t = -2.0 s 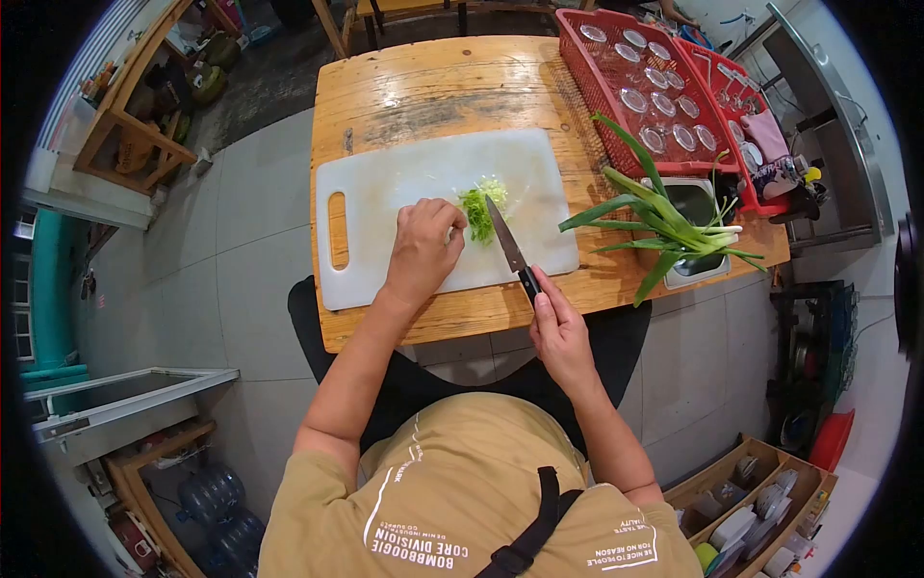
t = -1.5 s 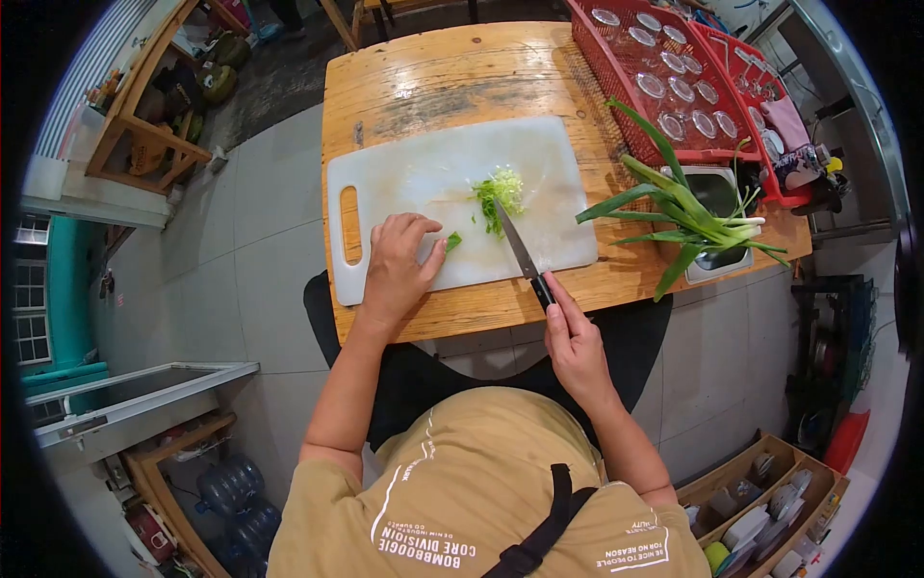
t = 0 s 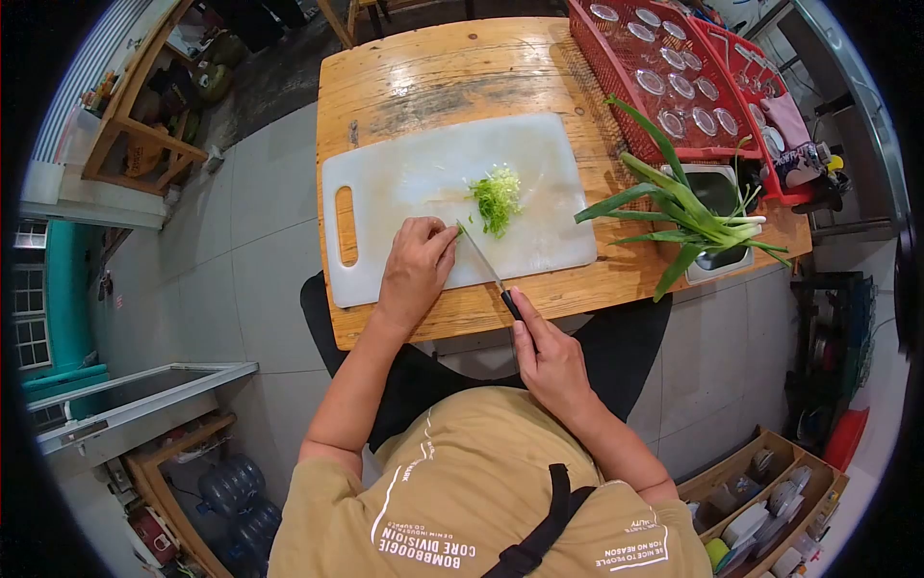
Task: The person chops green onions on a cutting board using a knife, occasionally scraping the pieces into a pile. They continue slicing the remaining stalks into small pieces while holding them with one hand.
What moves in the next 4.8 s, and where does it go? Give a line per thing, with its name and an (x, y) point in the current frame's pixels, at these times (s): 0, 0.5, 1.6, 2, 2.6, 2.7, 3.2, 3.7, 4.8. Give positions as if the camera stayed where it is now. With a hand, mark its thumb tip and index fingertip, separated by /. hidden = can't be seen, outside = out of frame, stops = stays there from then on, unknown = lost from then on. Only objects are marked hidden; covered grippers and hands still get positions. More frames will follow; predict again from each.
right hand: (516, 324)/(515, 281) (512, 327)/(513, 283) (508, 329)/(508, 282) (512, 329)/(516, 282) (504, 322)/(506, 275) (504, 323)/(506, 275) (502, 326)/(505, 278) (505, 328)/(505, 281) (503, 311)/(504, 266)

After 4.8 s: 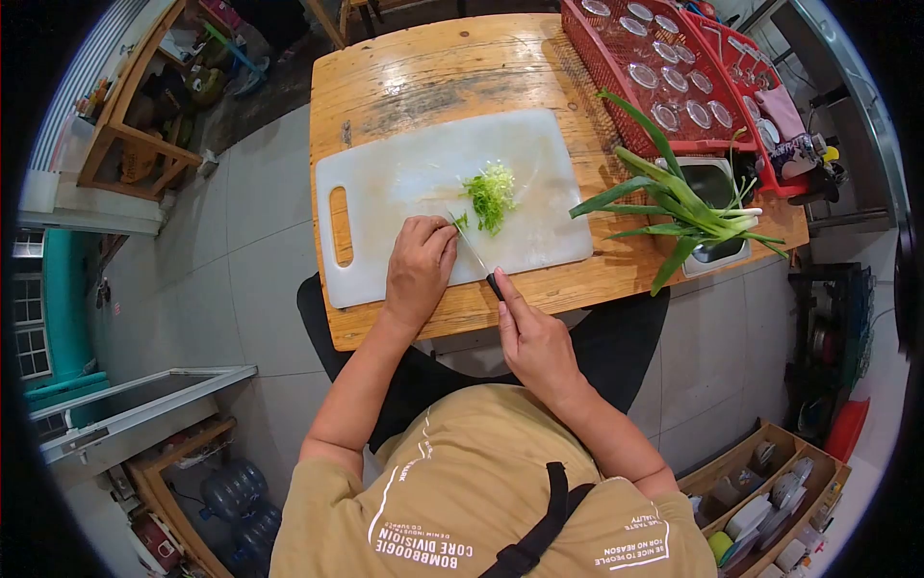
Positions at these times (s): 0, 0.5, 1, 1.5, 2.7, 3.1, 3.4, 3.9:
black-handled kitchen knife: (484, 267) (484, 270) (480, 265) (499, 277) (494, 275) (498, 277) stops
right hand: (499, 307)/(499, 262) (495, 316)/(498, 268) (495, 314)/(499, 265) (512, 318)/(513, 273) (507, 316)/(510, 271) (511, 319)/(514, 276) (518, 329)/(523, 283) (519, 324)/(522, 281)

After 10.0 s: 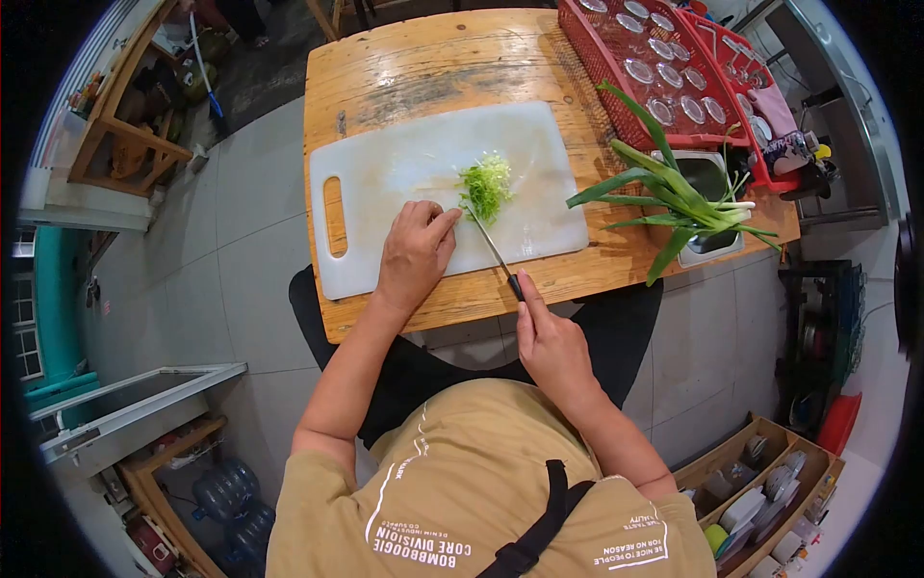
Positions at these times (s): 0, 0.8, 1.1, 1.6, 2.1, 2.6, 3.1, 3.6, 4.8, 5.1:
right hand: (521, 314)/(526, 268) (514, 306)/(517, 258) (512, 311)/(516, 266) (511, 303)/(515, 256) (516, 305)/(520, 260) (507, 310)/(511, 263) (502, 310)/(506, 261) (501, 316)/(507, 265) (506, 310)/(509, 261) (507, 310)/(509, 263)

